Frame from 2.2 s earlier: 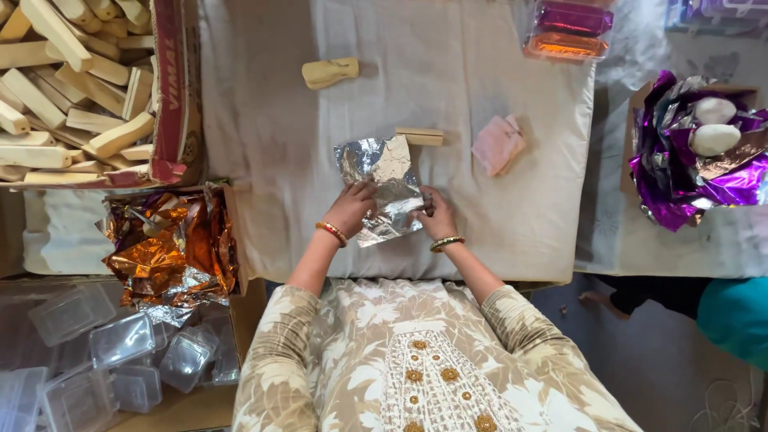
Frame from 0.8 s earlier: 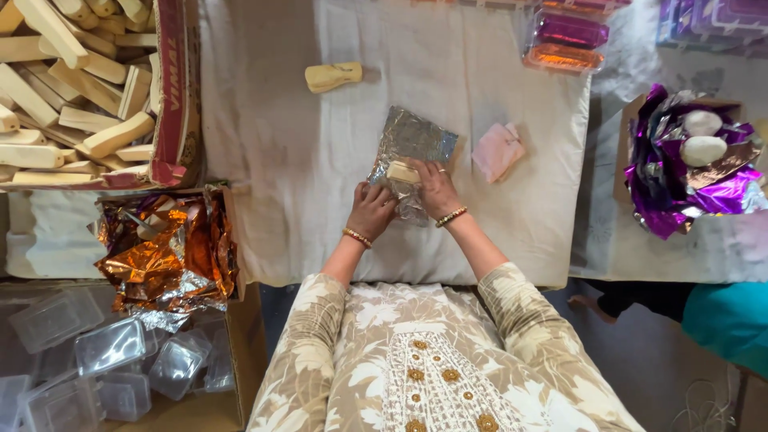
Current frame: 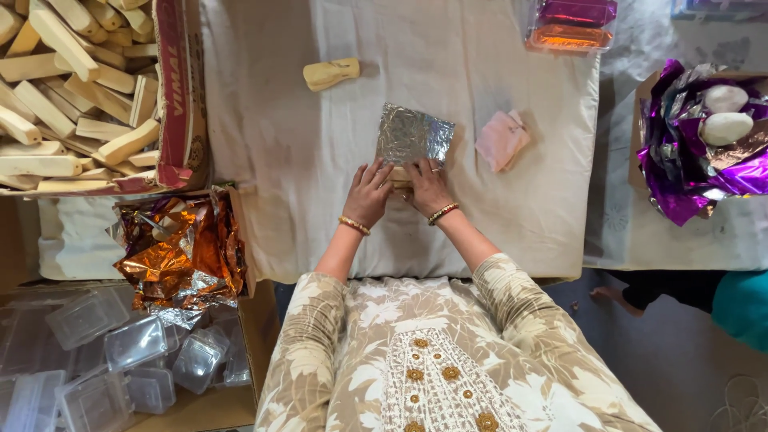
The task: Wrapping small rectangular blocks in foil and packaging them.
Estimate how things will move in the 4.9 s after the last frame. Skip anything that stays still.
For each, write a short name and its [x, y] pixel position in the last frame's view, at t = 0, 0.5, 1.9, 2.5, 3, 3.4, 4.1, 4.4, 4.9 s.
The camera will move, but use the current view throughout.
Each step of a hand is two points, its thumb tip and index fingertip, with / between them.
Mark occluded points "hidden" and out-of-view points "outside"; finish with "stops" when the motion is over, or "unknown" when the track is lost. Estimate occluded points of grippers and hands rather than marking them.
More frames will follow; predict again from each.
orange and silver foil sheet: [414, 144] [412, 144] [404, 160] [402, 161] [399, 159] [397, 152] stops
left hand: [390, 190]/[389, 183] [386, 186]/[387, 181] [390, 180]/[385, 170] [386, 179]/[381, 167] [395, 194]/[404, 180] [386, 177]/[398, 165] [385, 160]/[394, 154] stops
right hand: [405, 196]/[405, 164] [422, 188]/[416, 169] [425, 183]/[428, 176] [417, 199]/[414, 182] [417, 190]/[412, 178] [415, 179]/[412, 166] [413, 158]/[414, 144] [412, 175]/[410, 155] [414, 165]/[412, 148]

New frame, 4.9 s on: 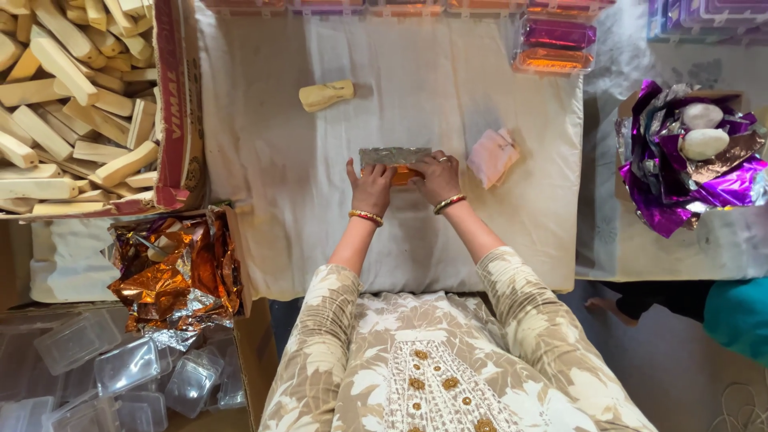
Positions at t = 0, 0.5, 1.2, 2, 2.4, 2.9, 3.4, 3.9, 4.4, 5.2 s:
orange and silver foil sheet: [397, 164] [390, 166] [394, 175] [407, 132] [417, 96] [423, 93] [420, 90] [428, 108] stops
crinkled orange and silver foil sheet: [156, 281] [156, 281] [156, 281] [156, 281] [156, 281] [156, 281] [156, 281] [156, 281] [156, 281] [128, 302]
left hand: [384, 180]/[393, 169] [382, 178]/[391, 165] [382, 175]/[390, 168] [383, 207]/[362, 169] [392, 214]/[374, 166] [393, 216]/[375, 167] [391, 215]/[374, 165] [384, 221]/[371, 181] [309, 276]/[279, 253] [181, 273]/[164, 270]
right hand: [413, 181]/[410, 165] [400, 158]/[402, 150] [405, 176]/[398, 167] [433, 141]/[426, 132] [437, 103]/[431, 93] [440, 93]/[433, 77] [441, 87]/[436, 83] [427, 245]/[423, 216] [528, 256]/[548, 236] [473, 236]/[472, 219]

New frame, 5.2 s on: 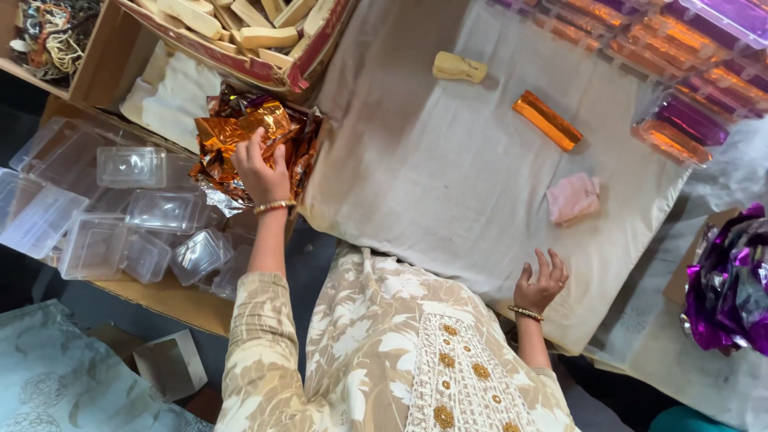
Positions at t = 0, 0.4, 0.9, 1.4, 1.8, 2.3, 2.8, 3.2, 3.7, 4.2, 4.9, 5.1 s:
crinkled orange and silver foil sheet: [244, 134] [260, 147] [284, 137] [498, 220] [480, 194] [495, 187] [482, 183] [479, 188] [486, 184] [480, 179] stops
rounded wooden block with dark marks: [460, 68] [460, 68] [460, 68] [460, 68] [460, 68] [460, 68] [474, 85] [474, 105] [476, 198] [469, 200] stops
left hand: [278, 144]/[267, 132] [295, 169]/[292, 172] [271, 138]/[274, 146] [471, 189]/[483, 201] [447, 149]/[445, 149] [454, 238]/[482, 212] [457, 224]/[476, 209] [456, 228]/[469, 214] [452, 229]/[461, 216] [450, 190]/[442, 160] [444, 181]/[437, 174] [449, 188]/[445, 166]
right hand: [527, 266]/[537, 251] [517, 254]/[518, 241] [509, 250]/[510, 237] [503, 243]/[506, 212] [491, 215]/[490, 214] [509, 205]/[522, 200] [482, 103]/[490, 66] [485, 106]/[479, 85] [482, 210]/[486, 184] [482, 211]/[480, 187] [481, 212]/[479, 187] [476, 214]/[478, 188]

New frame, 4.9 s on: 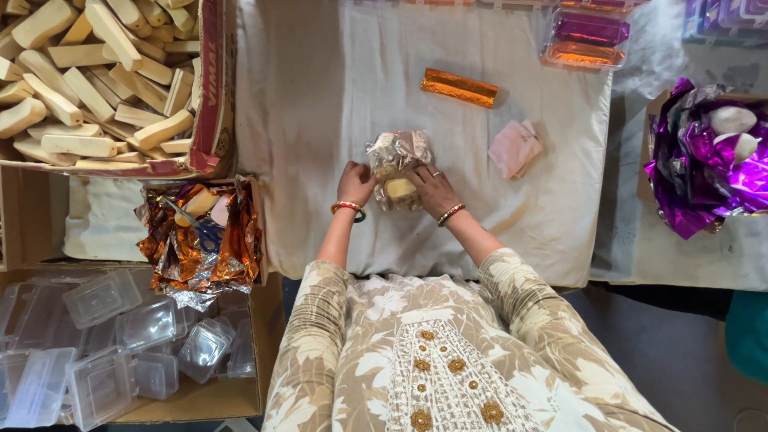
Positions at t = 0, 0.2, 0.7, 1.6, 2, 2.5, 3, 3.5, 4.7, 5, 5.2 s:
left hand: [378, 177]/[368, 174] [384, 183]/[370, 164] [374, 188]/[376, 163] [383, 186]/[390, 169] [382, 186]/[389, 167] [379, 203]/[387, 193] [382, 203]/[385, 196] [381, 202]/[392, 192] [389, 191]/[392, 184] stops
right hand: [420, 192]/[406, 171] [417, 196]/[405, 172] [413, 188]/[402, 163] [424, 185]/[420, 166] [422, 186]/[421, 169] [420, 187]/[419, 169] [420, 188]/[419, 169] [419, 187]/[419, 169] [419, 189]/[418, 171] [411, 208]/[416, 170] [412, 196]/[415, 171]

